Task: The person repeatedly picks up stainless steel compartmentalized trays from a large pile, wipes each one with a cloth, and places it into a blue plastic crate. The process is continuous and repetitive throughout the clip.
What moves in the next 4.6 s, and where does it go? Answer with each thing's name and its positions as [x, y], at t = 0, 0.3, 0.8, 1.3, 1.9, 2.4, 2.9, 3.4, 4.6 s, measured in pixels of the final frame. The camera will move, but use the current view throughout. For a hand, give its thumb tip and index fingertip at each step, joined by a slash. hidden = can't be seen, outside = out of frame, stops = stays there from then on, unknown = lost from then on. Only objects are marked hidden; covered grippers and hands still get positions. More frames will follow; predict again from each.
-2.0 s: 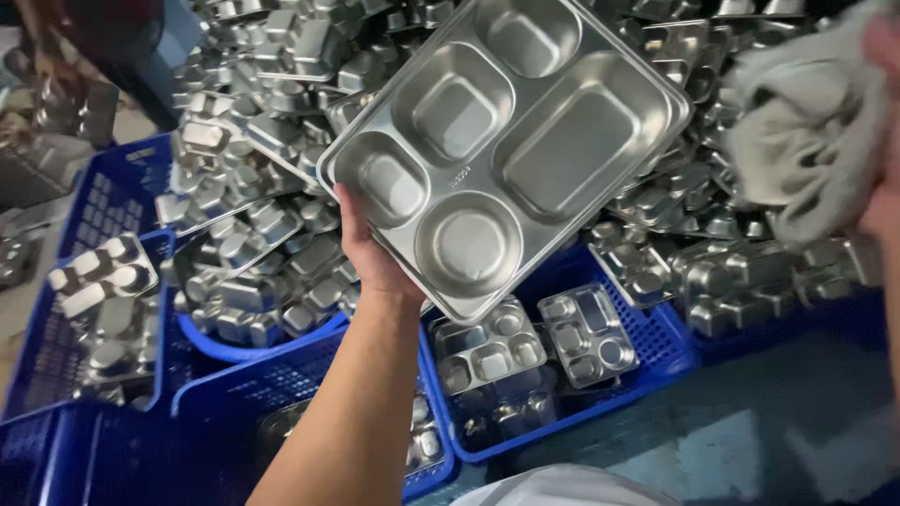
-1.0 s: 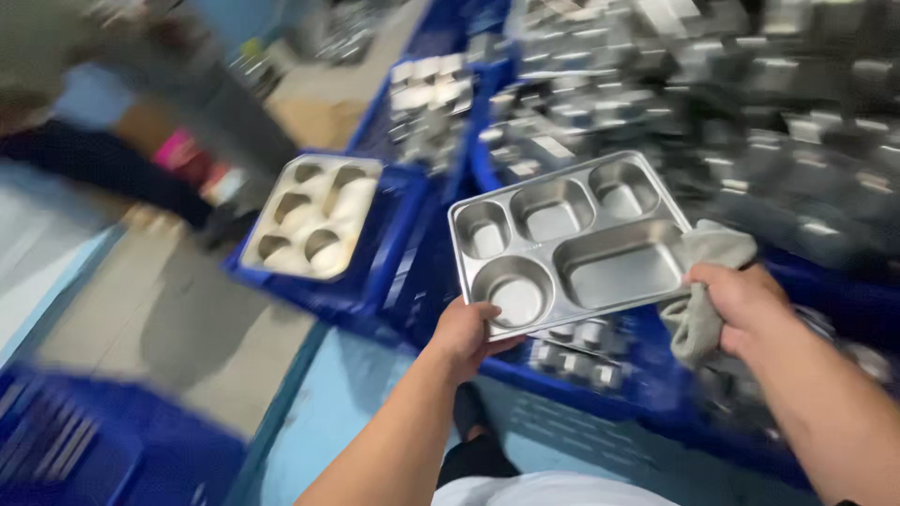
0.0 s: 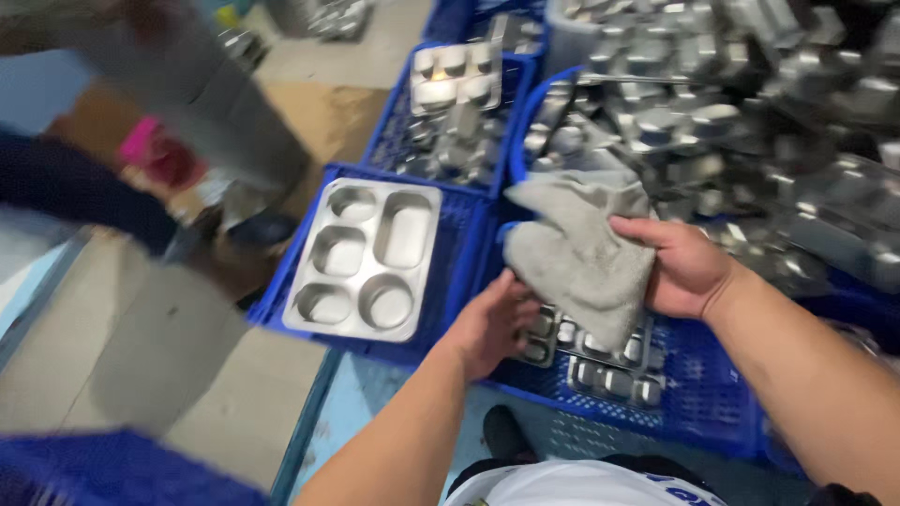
grey wiping cloth: [584, 253] [764, 308] outside outside outside outside outside outside outside
left hand: [506, 275]/[531, 291] [704, 268]/[723, 271] outside outside outside outside outside outside outside
right hand: [617, 222]/[575, 222] [866, 300]/[799, 282] outside outside outside outside outside outside outside

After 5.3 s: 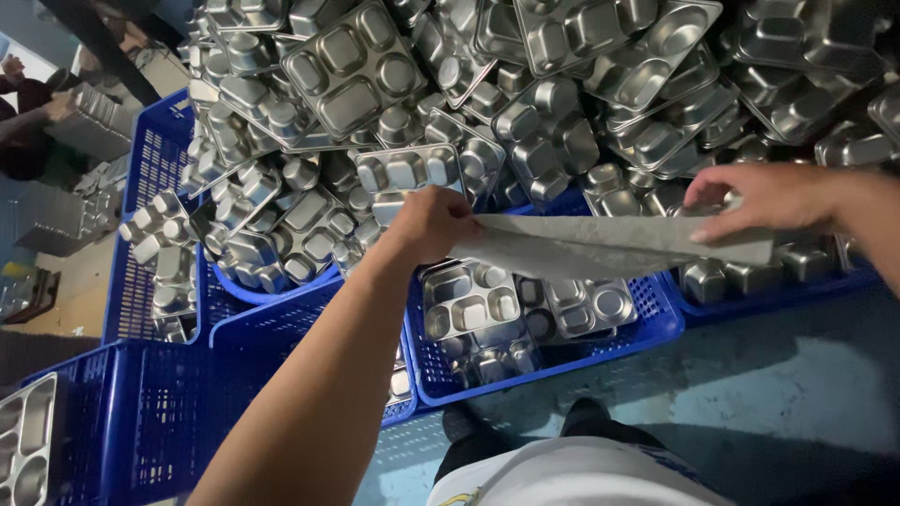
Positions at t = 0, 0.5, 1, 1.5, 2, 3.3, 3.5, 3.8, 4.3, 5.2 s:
grey wiping cloth: [598, 243] [575, 228] [581, 233] [598, 227] [578, 272] [595, 334] [604, 365] [570, 354] [565, 354] [652, 292]
left hand: [476, 232]/[469, 218] [471, 221]/[465, 210] [467, 228]/[459, 213] [469, 236]/[462, 221] [479, 238]/[470, 232] [596, 357]/[607, 332] [546, 369]/[559, 357] [502, 326]/[504, 321] [492, 318]/[479, 314] [550, 323]/[568, 306]
right hand: [696, 236]/[692, 207] [701, 194]/[697, 190] [700, 208]/[704, 196] [727, 194]/[720, 174] [697, 260]/[694, 239] [621, 323]/[598, 325] [621, 355]/[601, 335] [586, 359]/[577, 340] [576, 358]/[567, 344] [657, 258]/[626, 250]

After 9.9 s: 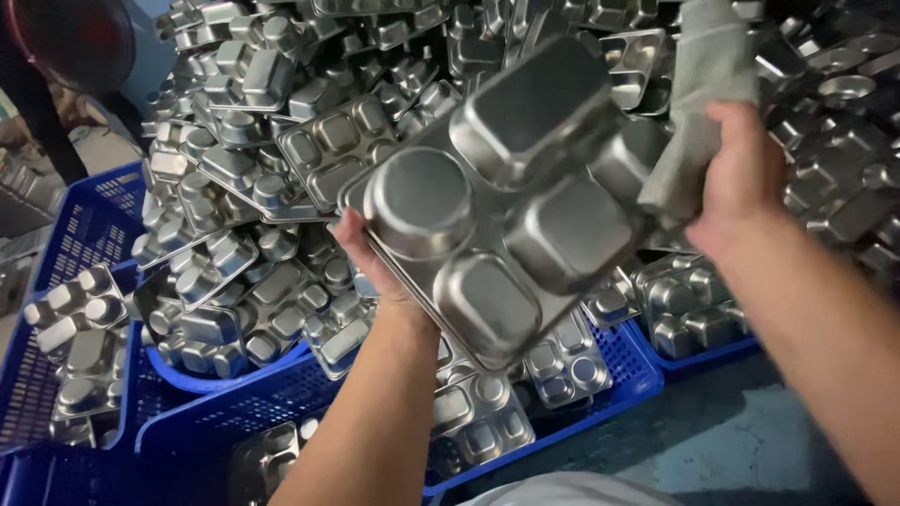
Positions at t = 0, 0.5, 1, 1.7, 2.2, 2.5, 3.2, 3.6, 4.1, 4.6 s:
grey wiping cloth: [703, 112] [603, 87] [651, 104] [537, 163] [546, 265] [501, 252] [474, 268] [460, 329] [502, 316] [246, 344]
steel compartment tray: [499, 197] [528, 209] [539, 226] [538, 282] [504, 255] [505, 259] [394, 253] [396, 296] [377, 378] [267, 461]
left hand: [343, 215]/[406, 175] [443, 211]/[520, 155] [379, 216]/[451, 182] [485, 132]/[497, 188] [455, 213]/[472, 222] [426, 206]/[435, 208] [316, 259]/[329, 217] [284, 285]/[341, 261] [269, 333]/[317, 306] [133, 386]/[215, 367]
right hand: [715, 106]/[690, 97] [623, 60]/[631, 37] [610, 58]/[595, 77] [498, 152]/[521, 166] [529, 265]/[536, 227] [501, 361]/[481, 268] [526, 243]/[536, 208] [447, 318]/[460, 303] [433, 353]/[504, 280] [216, 472]/[231, 364]

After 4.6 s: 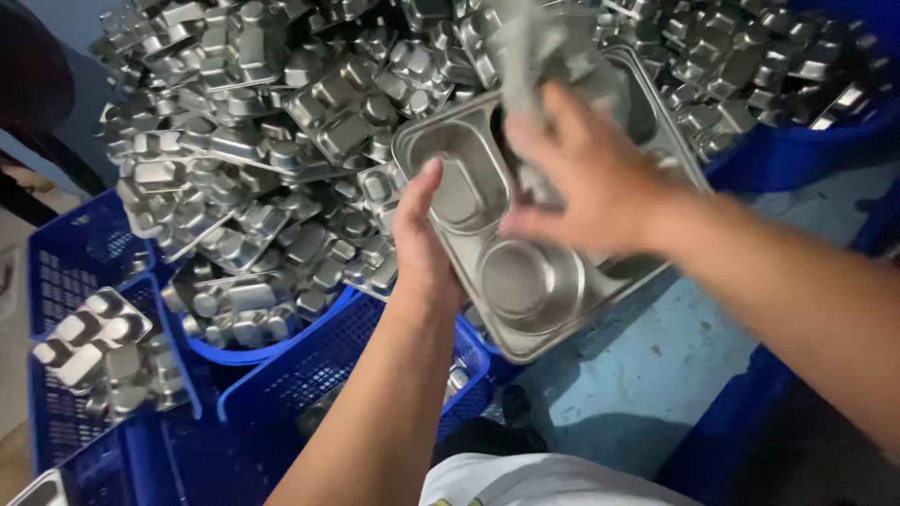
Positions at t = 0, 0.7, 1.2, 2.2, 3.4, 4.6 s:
grey wiping cloth: [548, 77] [176, 274] outside outside outside outside
steel compartment tray: [548, 204] [325, 332] outside outside outside outside
left hand: [427, 168]/[470, 159] [177, 274]/[257, 256] [43, 427]/[165, 395] outside outside outside
right hand: [508, 226]/[510, 125] [137, 335]/[214, 205] [67, 493]/[74, 450] outside outside outside

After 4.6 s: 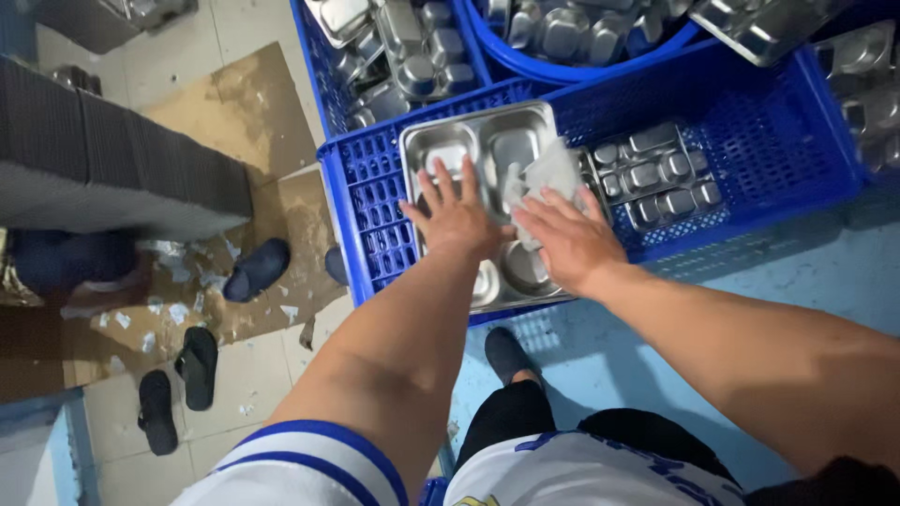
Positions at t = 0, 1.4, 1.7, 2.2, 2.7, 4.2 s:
grey wiping cloth: [548, 183] outside outside outside outside hidden
left hand: [518, 230]/[463, 156] outside outside outside outside unknown
right hand: [546, 250]/[517, 211] outside outside outside outside unknown

